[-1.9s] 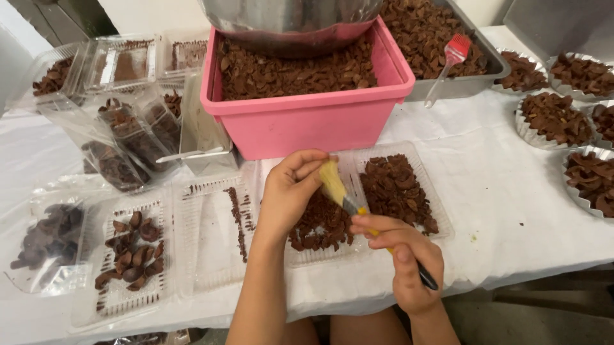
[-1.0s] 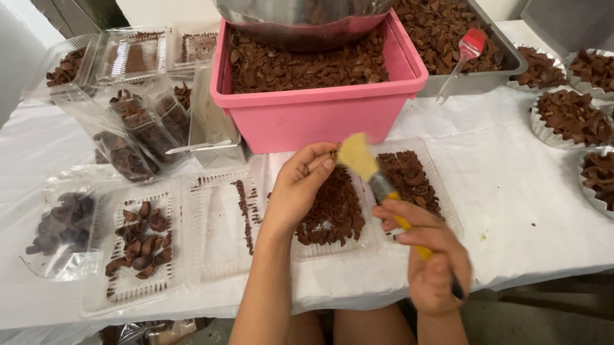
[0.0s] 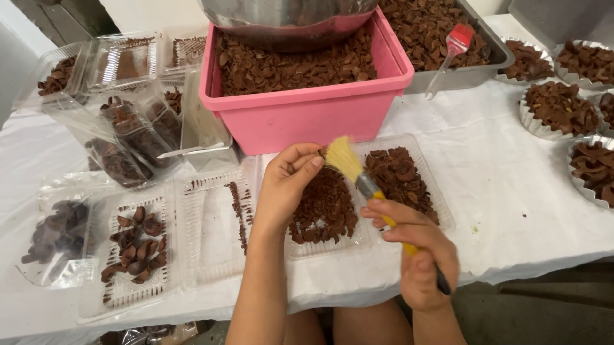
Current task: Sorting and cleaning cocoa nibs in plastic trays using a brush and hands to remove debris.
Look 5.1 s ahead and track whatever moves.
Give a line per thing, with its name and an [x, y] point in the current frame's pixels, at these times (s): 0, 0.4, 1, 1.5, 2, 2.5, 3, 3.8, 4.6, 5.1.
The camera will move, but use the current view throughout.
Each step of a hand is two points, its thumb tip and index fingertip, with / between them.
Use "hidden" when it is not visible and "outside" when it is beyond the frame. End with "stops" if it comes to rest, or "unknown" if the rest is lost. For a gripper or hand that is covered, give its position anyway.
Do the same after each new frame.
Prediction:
yellow-handled brush: [383, 202] [364, 206] [381, 202] [368, 218] [480, 201] [484, 204] [483, 206] [482, 206] [379, 194] [383, 201]
small brown cocoa piece: [323, 153] [323, 154] [323, 156] [309, 154] hidden hidden hidden hidden hidden hidden
small brown cocoa piece: hidden hidden hidden hidden hidden hidden hidden [313, 164] [327, 163] [325, 152]
left hand: [322, 162]/[324, 151] [320, 163]/[323, 154] [317, 159]/[322, 154] [304, 154]/[308, 145] [111, 241]/[111, 233] [301, 167]/[307, 165] [296, 174]/[303, 168] [322, 171]/[323, 168] [324, 160]/[332, 152] [320, 158]/[323, 140]
right hand: [415, 248]/[380, 234] [395, 250]/[364, 239] [415, 252]/[379, 237] [409, 242]/[376, 239] [549, 223]/[505, 220] [548, 224]/[507, 222] [548, 225]/[507, 222] [545, 224]/[504, 223] [426, 223]/[390, 215] [437, 228]/[391, 225]

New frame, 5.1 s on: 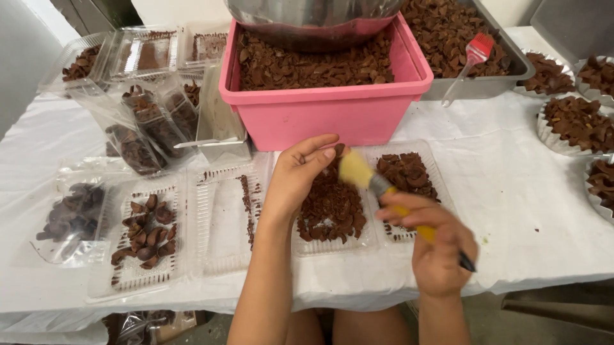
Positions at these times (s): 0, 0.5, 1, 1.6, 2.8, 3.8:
yellow-handled brush: [395, 200] [381, 200] [404, 187] [389, 190] [497, 211] [498, 213]
left hand: [334, 155]/[338, 138] [338, 157]/[341, 140] [340, 163]/[345, 143] [330, 153]/[328, 127] [167, 207]/[167, 190] [310, 184]/[306, 194]
right hand: [449, 230]/[402, 224] [435, 224]/[395, 222] [455, 227]/[409, 212] [421, 226]/[381, 219] [563, 231]/[521, 229] [564, 236]/[520, 233]

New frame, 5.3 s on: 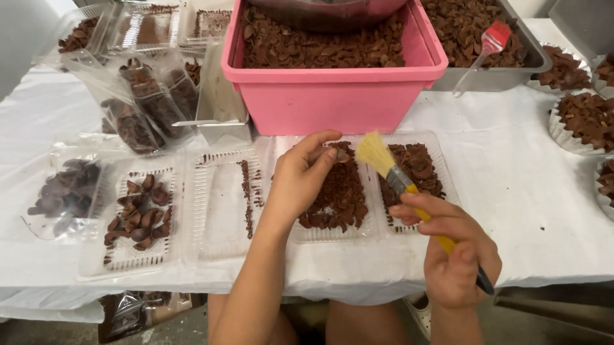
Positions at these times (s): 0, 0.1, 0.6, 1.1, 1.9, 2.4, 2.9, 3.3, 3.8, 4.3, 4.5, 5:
yellow-handled brush: [413, 196] [390, 198] [384, 200] [395, 204] [433, 201] [374, 210] [492, 201] [494, 207] [492, 207] [405, 220] [381, 217] [384, 208]
left hand: [333, 152]/[344, 141] [331, 154]/[347, 144] [343, 160]/[349, 150] [338, 163]/[349, 137] [363, 177]/[360, 166] [343, 150]/[357, 147] [158, 190]/[136, 182] [352, 215]/[333, 192] [348, 178]/[353, 171] [341, 160]/[348, 148] [341, 161]/[352, 148] [337, 162]/[354, 143]
right hand: [460, 243]/[416, 227] [433, 236]/[396, 229] [425, 233]/[390, 228] [440, 236]/[404, 230] [485, 249]/[442, 230] [422, 255]/[384, 243] [551, 230]/[507, 220] [557, 234]/[513, 227] [543, 236]/[504, 227] [457, 274]/[410, 254] [427, 262]/[393, 252] [432, 251]/[393, 239]

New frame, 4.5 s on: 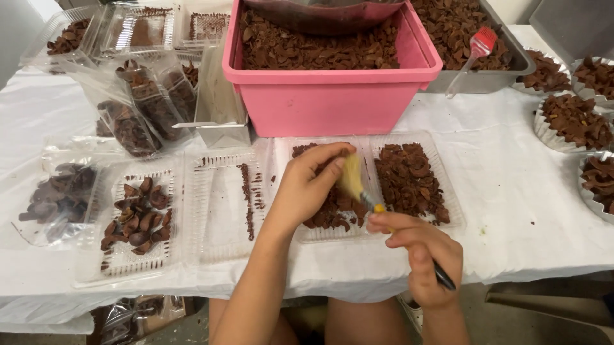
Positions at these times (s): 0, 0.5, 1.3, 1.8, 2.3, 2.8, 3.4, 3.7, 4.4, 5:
yellow-handled brush: [383, 212] [385, 204] [386, 200] [407, 205] [503, 204] [507, 207] [462, 204] [401, 207] [403, 194] [410, 195]
small brown cocoa piece: [343, 155] [338, 156] [335, 152] [284, 154] hidden hidden hidden hidden hidden hidden
small brown cocoa piece: hidden hidden hidden hidden hidden hidden [356, 147] [342, 138] [352, 148] [355, 151]
left hand: [341, 159]/[351, 146] [337, 161]/[353, 141] [334, 153]/[346, 143] [269, 156]/[283, 141] [204, 190]/[210, 170] [330, 186]/[335, 195] [350, 148]/[354, 144] [336, 142]/[344, 137] [352, 152]/[360, 136] [358, 159]/[360, 146]
right hand: [430, 253]/[395, 245] [434, 243]/[395, 233] [420, 243]/[384, 237] [459, 244]/[415, 234] [573, 235]/[526, 227] [571, 235]/[526, 227] [540, 246]/[485, 230] [464, 228]/[419, 229] [459, 236]/[418, 223] [473, 237]/[430, 226]

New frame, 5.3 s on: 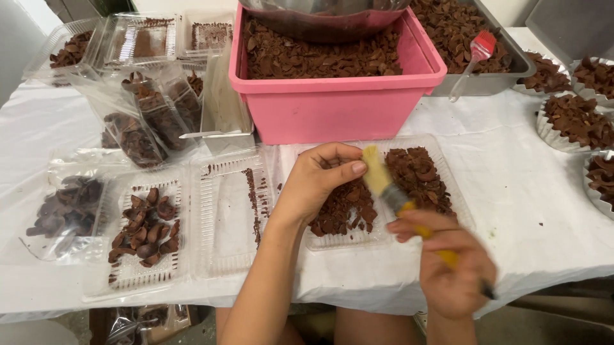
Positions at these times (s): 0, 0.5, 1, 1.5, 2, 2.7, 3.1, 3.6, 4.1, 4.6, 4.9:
yellow-handled brush: [412, 210] [408, 225] [453, 212] [405, 226] [531, 205] [522, 208] [517, 209] [522, 214] [446, 213] [395, 226] [402, 215]
small brown cocoa piece: [362, 161] [356, 161] [357, 158] [360, 157] [339, 150] hidden hidden hidden hidden hidden hidden
left hand: [363, 167]/[363, 156] [355, 166]/[358, 154] [356, 164]/[360, 153] [357, 164]/[362, 153] [334, 158]/[338, 144] [205, 186]/[187, 167] [319, 179]/[330, 176] [351, 172]/[356, 166] [356, 165]/[367, 149] [348, 166]/[361, 155] [349, 166]/[364, 158]
right hand: [472, 259]/[425, 248] [473, 253]/[425, 250] [532, 279]/[468, 255] [473, 272]/[422, 261] [605, 233]/[557, 226] [570, 225]/[541, 228] [580, 233]/[537, 227] [572, 237]/[533, 233] [506, 276]/[454, 250] [455, 255]/[411, 250] [463, 255]/[420, 246]

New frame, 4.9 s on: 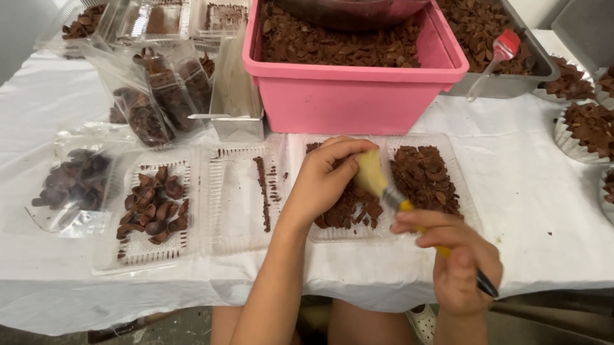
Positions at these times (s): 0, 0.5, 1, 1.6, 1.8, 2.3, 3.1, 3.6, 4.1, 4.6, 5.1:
yellow-handled brush: [411, 210] [446, 212] [526, 217] [519, 222] [520, 222] [448, 186] [426, 189] [401, 201] [455, 206] [522, 209] [519, 209]
left hand: [359, 157]/[375, 150] [352, 152]/[366, 140] [170, 191]/[176, 172] [348, 190]/[352, 188] [359, 181]/[354, 182] [363, 156]/[371, 137] [370, 156]/[380, 136] [359, 147]/[370, 135] [281, 139]/[297, 115] [217, 170]/[204, 145] [523, 287]/[442, 227]
right hand: [472, 255]/[427, 243] [507, 251]/[459, 241] [589, 243]/[546, 242] [586, 250]/[537, 242] [588, 252]/[539, 243] [515, 243]/[457, 222] [492, 232]/[442, 221] [447, 230]/[409, 229] [514, 244]/[469, 234] [587, 229]/[547, 232] [593, 236]/[552, 228]

